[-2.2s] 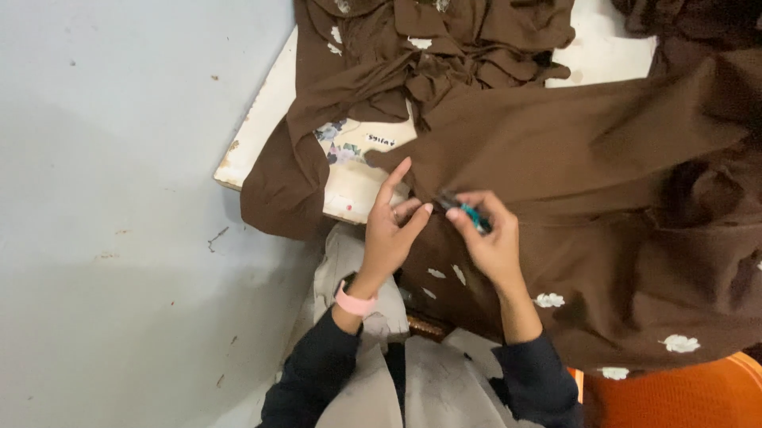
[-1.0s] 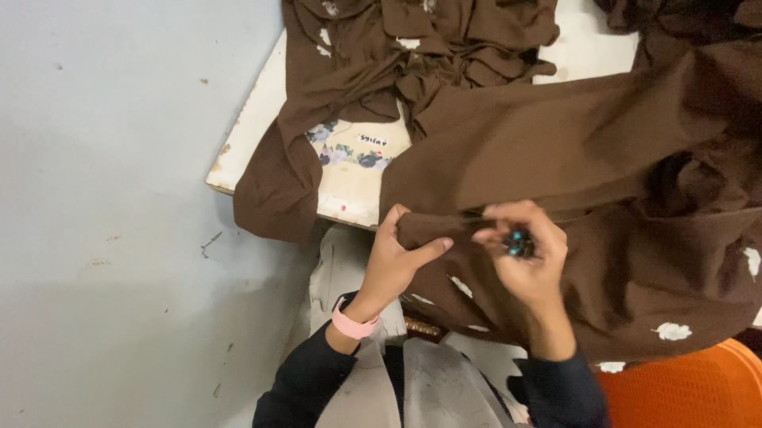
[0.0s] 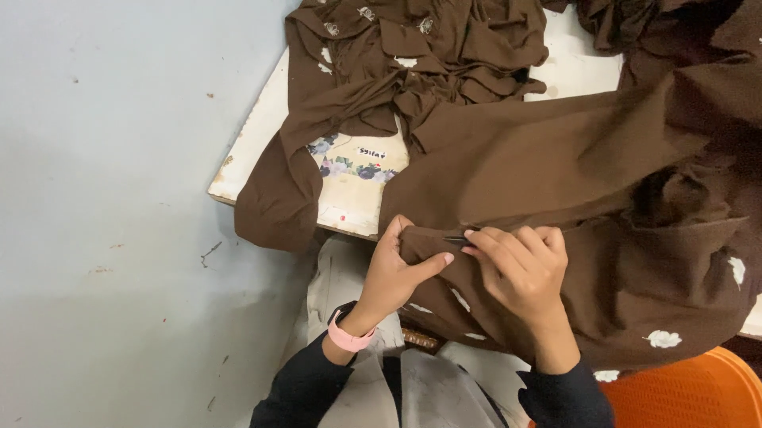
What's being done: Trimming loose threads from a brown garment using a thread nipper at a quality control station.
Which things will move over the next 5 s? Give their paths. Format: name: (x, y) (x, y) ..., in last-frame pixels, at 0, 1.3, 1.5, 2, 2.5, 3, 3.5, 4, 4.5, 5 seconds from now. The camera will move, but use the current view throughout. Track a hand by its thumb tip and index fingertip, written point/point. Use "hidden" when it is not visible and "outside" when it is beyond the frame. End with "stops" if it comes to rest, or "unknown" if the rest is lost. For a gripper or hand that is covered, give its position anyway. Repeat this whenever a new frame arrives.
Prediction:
teal and black thread nipper: (462, 240) (465, 251) (461, 251) (459, 252) (492, 258) (514, 260) (513, 256) (484, 269) (478, 274) (471, 276)
brown garment with white flowers: (592, 216) (582, 217) (576, 216) (574, 216) stops
left hand: (448, 256)/(421, 247) (447, 269)/(412, 263) (448, 269)/(413, 262) (445, 271)/(411, 261) (436, 268)/(406, 271) (445, 286)/(441, 247) (412, 249)/(410, 257) (423, 260)/(418, 258) (425, 265)/(436, 251) (433, 274)/(445, 254)
right hand: (472, 242)/(470, 236) (468, 254)/(470, 242) (469, 251)/(469, 242) (473, 248)/(468, 246) (467, 250)/(470, 249) (481, 247)/(490, 255) (486, 263)/(503, 240) (490, 269)/(493, 262) (485, 273)/(492, 266) (477, 283)/(483, 263)

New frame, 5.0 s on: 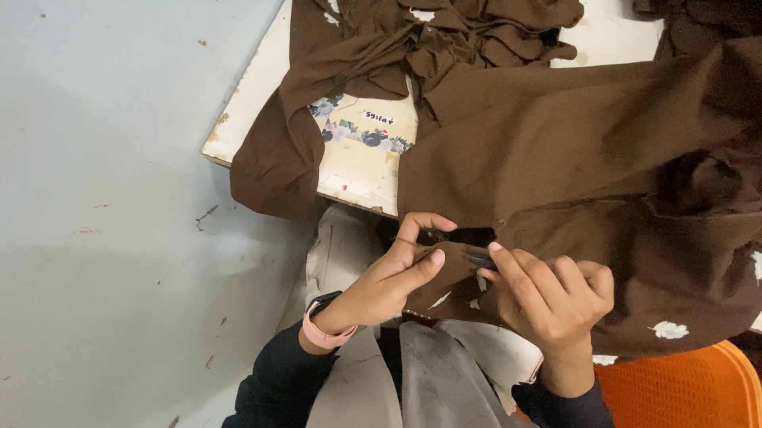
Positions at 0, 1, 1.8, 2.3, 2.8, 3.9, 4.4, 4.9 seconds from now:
teal and black thread nipper: (481, 258) (522, 265) (486, 259) (495, 259) (466, 253) (652, 82) (670, 125) (671, 168)
left hand: (440, 253)/(454, 232) (436, 249)/(449, 217) (437, 245)/(450, 205) (436, 239)/(440, 236) (432, 248)/(451, 219) (446, 250)/(447, 238) (425, 199)/(430, 196) (447, 192)/(450, 175)
right hand: (487, 266)/(495, 245) (507, 249)/(498, 255) (492, 260)/(501, 250) (478, 263)/(491, 251) (445, 245)/(473, 244) (608, 59)/(615, 81) (635, 100)/(641, 114) (638, 144)/(640, 151)

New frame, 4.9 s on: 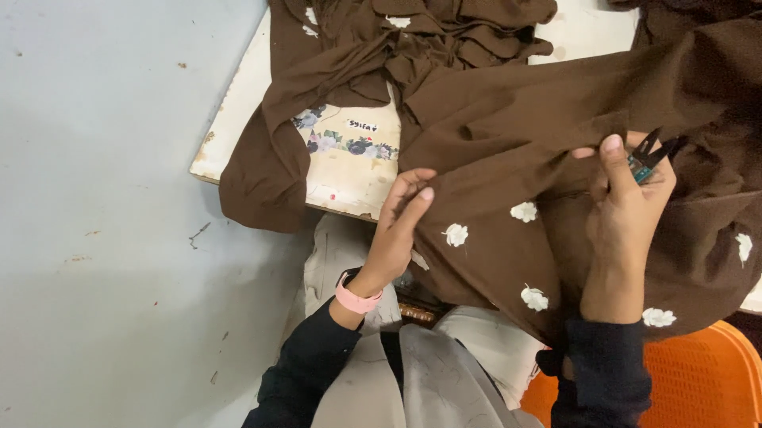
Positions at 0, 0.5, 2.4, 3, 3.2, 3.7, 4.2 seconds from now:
teal and black thread nipper: (648, 158) (582, 202) (717, 118) (699, 148) (598, 206) (515, 250) (500, 268)
brown garment with white flowers: (571, 190) (579, 172) (583, 172) (557, 173) (531, 166) (533, 173) (558, 172)
left hand: (430, 196)/(433, 179) (453, 196)/(452, 182) (417, 132)/(410, 96) (397, 203)/(402, 167) (401, 249)/(395, 169) (398, 265)/(394, 181) (385, 242)/(382, 193)
right hand: (614, 137)/(618, 143) (551, 197)/(579, 179) (707, 106)/(718, 86) (676, 134)/(679, 123) (560, 197)/(596, 169) (487, 252)/(514, 229) (484, 247)/(487, 234)

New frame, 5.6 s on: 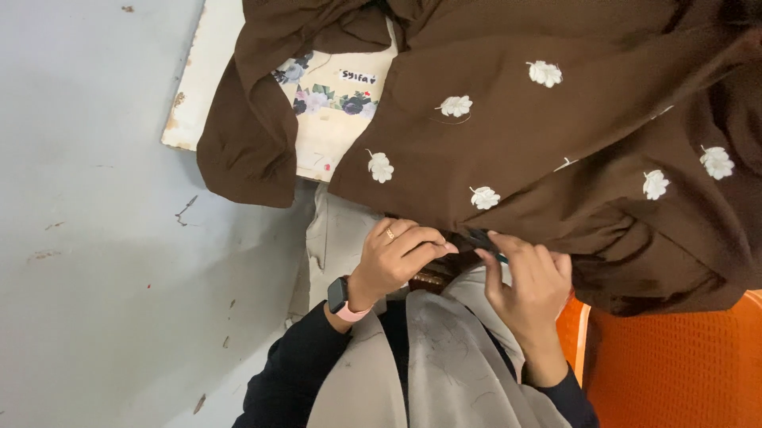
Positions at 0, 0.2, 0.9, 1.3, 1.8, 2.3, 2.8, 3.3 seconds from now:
teal and black thread nipper: (481, 241) (469, 241) (528, 203) (534, 200) (532, 200) (534, 198) (469, 241) (462, 232)
left hand: (452, 242)/(440, 249) (456, 245)/(444, 252) (474, 225)/(465, 205) (446, 207)/(445, 211) (457, 206)/(449, 202) (451, 227)/(444, 233) (451, 238)/(445, 239) (451, 240)/(443, 241)
right hand: (483, 249)/(492, 237) (471, 245)/(476, 234) (501, 203)/(535, 180) (504, 197)/(536, 183) (504, 198)/(533, 185) (505, 197)/(538, 179) (476, 248)/(481, 237) (468, 237)/(476, 228)

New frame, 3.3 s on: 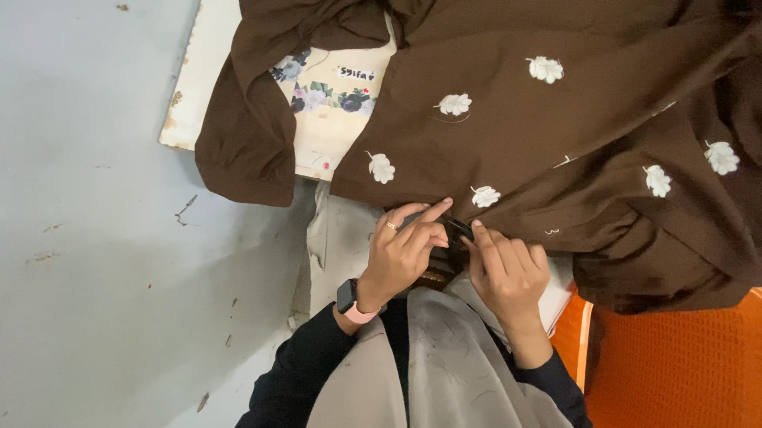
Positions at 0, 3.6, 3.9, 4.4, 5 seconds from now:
teal and black thread nipper: (462, 229) outside outside (625, 41) (440, 283)
brown garment with white flowers: (571, 150) (563, 376) stops
left hand: (450, 237)/(442, 239) (344, 138)/(336, 123) (338, 137)/(336, 130) (341, 133)/(339, 135) (450, 205)/(472, 162)
right hand: (468, 234)/(476, 225) outside outside (617, 61)/(595, 35) (400, 300)/(395, 297)

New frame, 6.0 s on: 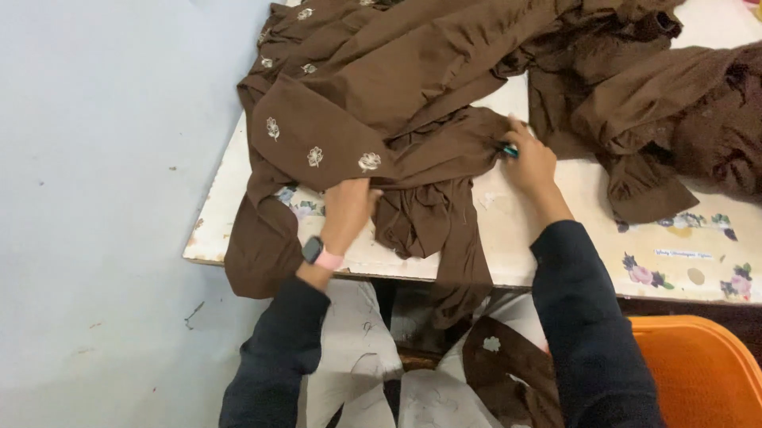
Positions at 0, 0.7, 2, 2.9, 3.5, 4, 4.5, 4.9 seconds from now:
teal and black thread nipper: (508, 150) (431, 272) (468, 332) (561, 291) (475, 307) (447, 313) stops
brown garment with white flowers: (411, 89) (336, 123) (320, 184) (319, 170) stops
left hand: (370, 196)/(365, 183) (294, 280)/(290, 293) (401, 310)/(380, 289) (348, 280)/(347, 291) (396, 301)/(399, 304) (410, 310)/(412, 324) (413, 313)/(415, 327) (418, 318)/(426, 303)
right hand: (508, 162)/(500, 133) (404, 270)/(403, 270) (432, 304)/(439, 301) (546, 272)/(545, 273) (460, 313)/(474, 292) (433, 313)/(441, 301) stops

